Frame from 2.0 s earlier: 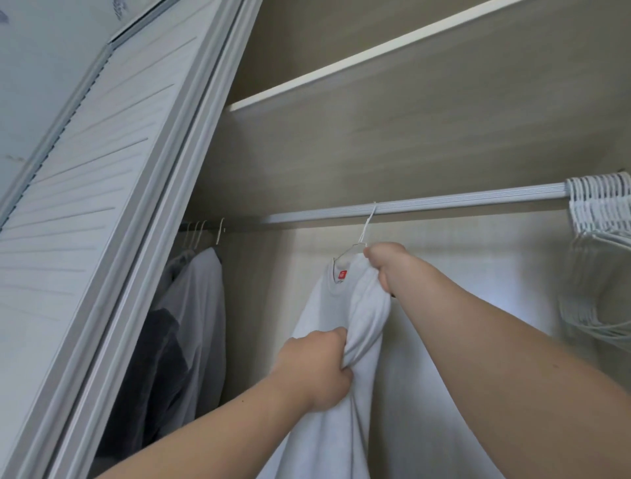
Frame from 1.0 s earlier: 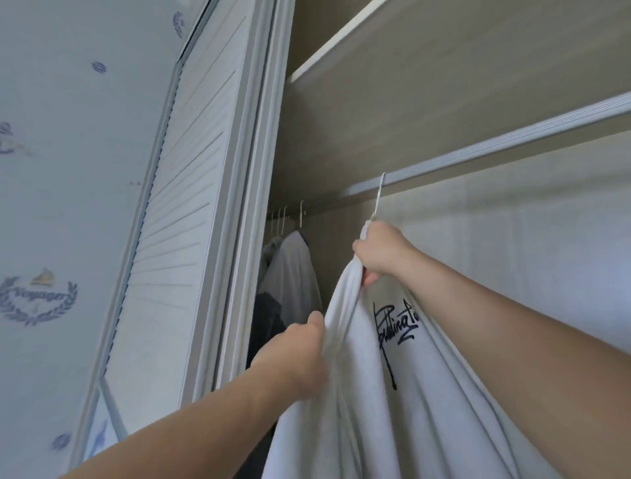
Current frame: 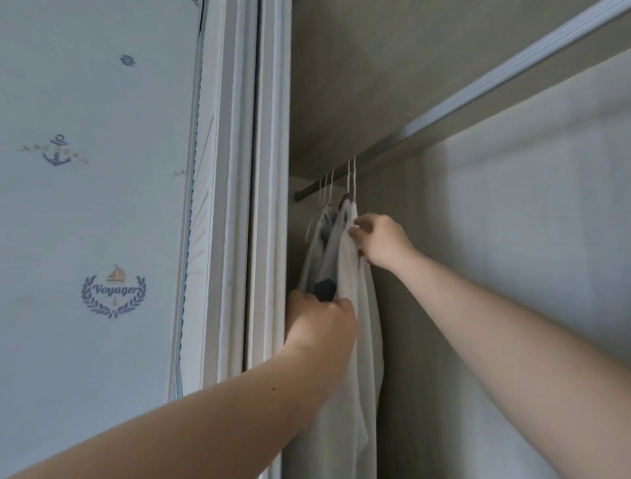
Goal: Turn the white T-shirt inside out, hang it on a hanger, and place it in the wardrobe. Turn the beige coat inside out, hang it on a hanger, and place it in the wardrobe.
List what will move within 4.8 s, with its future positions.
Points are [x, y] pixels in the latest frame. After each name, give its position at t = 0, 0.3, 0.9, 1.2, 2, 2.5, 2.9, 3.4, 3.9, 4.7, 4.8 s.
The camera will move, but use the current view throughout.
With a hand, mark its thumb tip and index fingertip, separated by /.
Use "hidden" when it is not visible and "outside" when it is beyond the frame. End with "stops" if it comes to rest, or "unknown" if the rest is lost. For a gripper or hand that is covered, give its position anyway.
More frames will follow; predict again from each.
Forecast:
white T-shirt with black lettering: [359, 351] [379, 386] [379, 386] hidden hidden hidden hidden hidden hidden hidden hidden
left hand: [326, 336]/[330, 309] [365, 349]/[371, 291] unknown
right hand: [350, 224]/[355, 220] [359, 235]/[363, 213] unknown

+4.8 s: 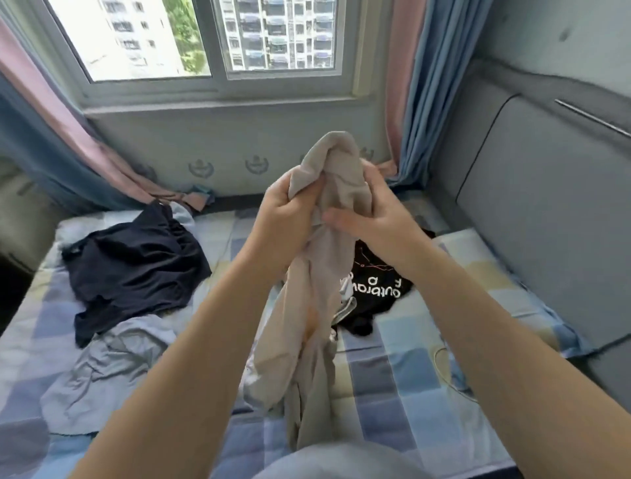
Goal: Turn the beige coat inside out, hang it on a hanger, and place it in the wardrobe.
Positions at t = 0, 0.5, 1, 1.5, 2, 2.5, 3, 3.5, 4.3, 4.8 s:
beige hooded zip coat: [311, 281] [315, 252] [345, 305] [349, 304] [356, 316] [382, 336] [340, 358] [359, 350] [347, 357] [358, 346]
left hand: [322, 177]/[335, 184] [297, 108]/[311, 114] [354, 249]/[336, 230] [347, 218]/[350, 211] [294, 236]/[286, 228] [375, 287]/[371, 277] [342, 255]/[340, 267] [348, 270]/[331, 260] [370, 260]/[385, 270] [337, 269]/[328, 270]
right hand: [324, 215]/[334, 169] [324, 264]/[319, 265] [359, 182]/[351, 191] [347, 297]/[351, 259] [408, 270]/[417, 284] [399, 221]/[392, 217] [363, 319]/[358, 316] [400, 284]/[399, 295] [346, 364]/[346, 342] [415, 314]/[402, 322]

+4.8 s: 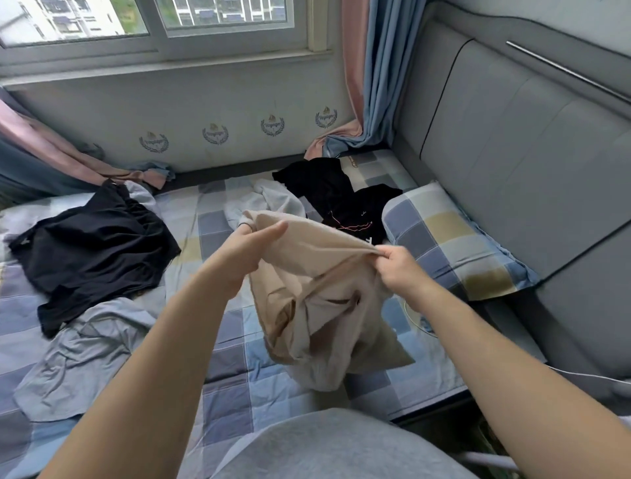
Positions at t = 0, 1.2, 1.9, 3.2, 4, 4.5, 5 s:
beige hooded zip coat: [320, 296] [315, 303] [346, 305] [325, 321] [329, 315] [346, 296] [342, 311]
left hand: [288, 221]/[281, 224] [272, 238]/[272, 245] [323, 249]/[331, 256] [309, 283]/[301, 284] [297, 250]/[292, 273] [281, 302]/[296, 293] [312, 275]/[332, 291]
right hand: [371, 260]/[359, 269] [383, 264]/[385, 269] [343, 306]/[358, 256] [338, 307]/[357, 292] [423, 266]/[408, 263] [404, 206]/[395, 192] [389, 220]/[387, 228]

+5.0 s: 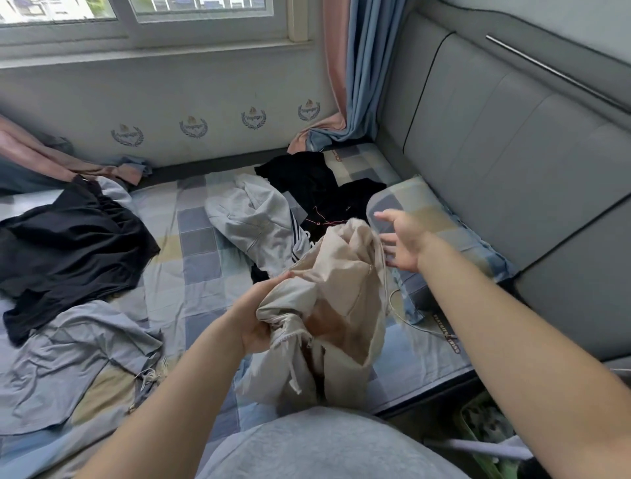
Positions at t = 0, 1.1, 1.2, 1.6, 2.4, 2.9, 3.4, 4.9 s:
beige hooded zip coat: [325, 311] [317, 334] [315, 339] [310, 340] [261, 458] outside hidden hidden
left hand: [295, 275]/[315, 292] [258, 335]/[256, 344] [251, 326]/[259, 331] [271, 319]/[266, 320] [216, 400]/[221, 397] outside unknown
right hand: [373, 217]/[371, 225] [395, 302]/[384, 291] [388, 305]/[377, 306] [397, 338]/[383, 331] outside outside unknown

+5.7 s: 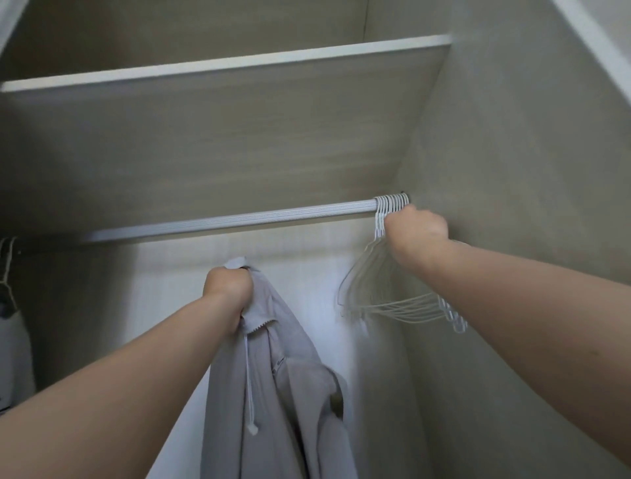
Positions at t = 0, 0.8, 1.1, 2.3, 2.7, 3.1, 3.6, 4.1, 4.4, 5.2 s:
beige hooded zip coat: [276, 385] [202, 383] [151, 402] hidden hidden hidden hidden hidden hidden hidden
white wire hanger: [383, 267] [347, 254] [324, 282] hidden hidden hidden hidden hidden hidden hidden
left hand: [236, 276]/[245, 273] [181, 255]/[196, 255] [135, 233]/[150, 236] unknown
right hand: [405, 231]/[400, 221] [367, 231]/[363, 234] [340, 273]/[327, 266] unknown

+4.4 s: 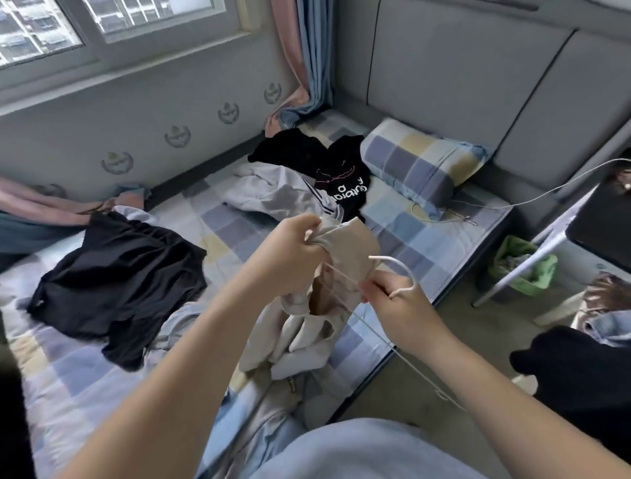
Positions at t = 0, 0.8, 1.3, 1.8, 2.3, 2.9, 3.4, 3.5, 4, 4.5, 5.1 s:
beige hooded zip coat: [311, 306] [332, 332] [322, 341] [341, 365] [341, 364] [337, 326] [294, 332] [294, 337] [308, 339] [290, 321] [315, 331]
white wire hanger: [370, 311] [384, 333] [374, 328] [372, 337] [374, 313] [350, 250] [304, 260] [293, 274] [302, 287] [258, 267] [310, 281]
left hand: [318, 242]/[317, 246] [337, 284]/[348, 290] [358, 271]/[354, 285] [371, 283]/[370, 265] [360, 302]/[351, 320] [315, 272]/[325, 291] [268, 265]/[286, 262] [261, 277]/[280, 275] [273, 294]/[292, 299] [230, 269]/[244, 266] [279, 295]/[289, 305]
right hand: [364, 279]/[375, 301] [373, 289]/[372, 310] [360, 300]/[362, 319] [361, 297]/[358, 320] [379, 271]/[383, 301] [325, 336]/[338, 337] [362, 368]/[370, 366] [374, 351]/[379, 356] [401, 281]/[394, 296] [392, 298]/[392, 320] [381, 281]/[381, 300]

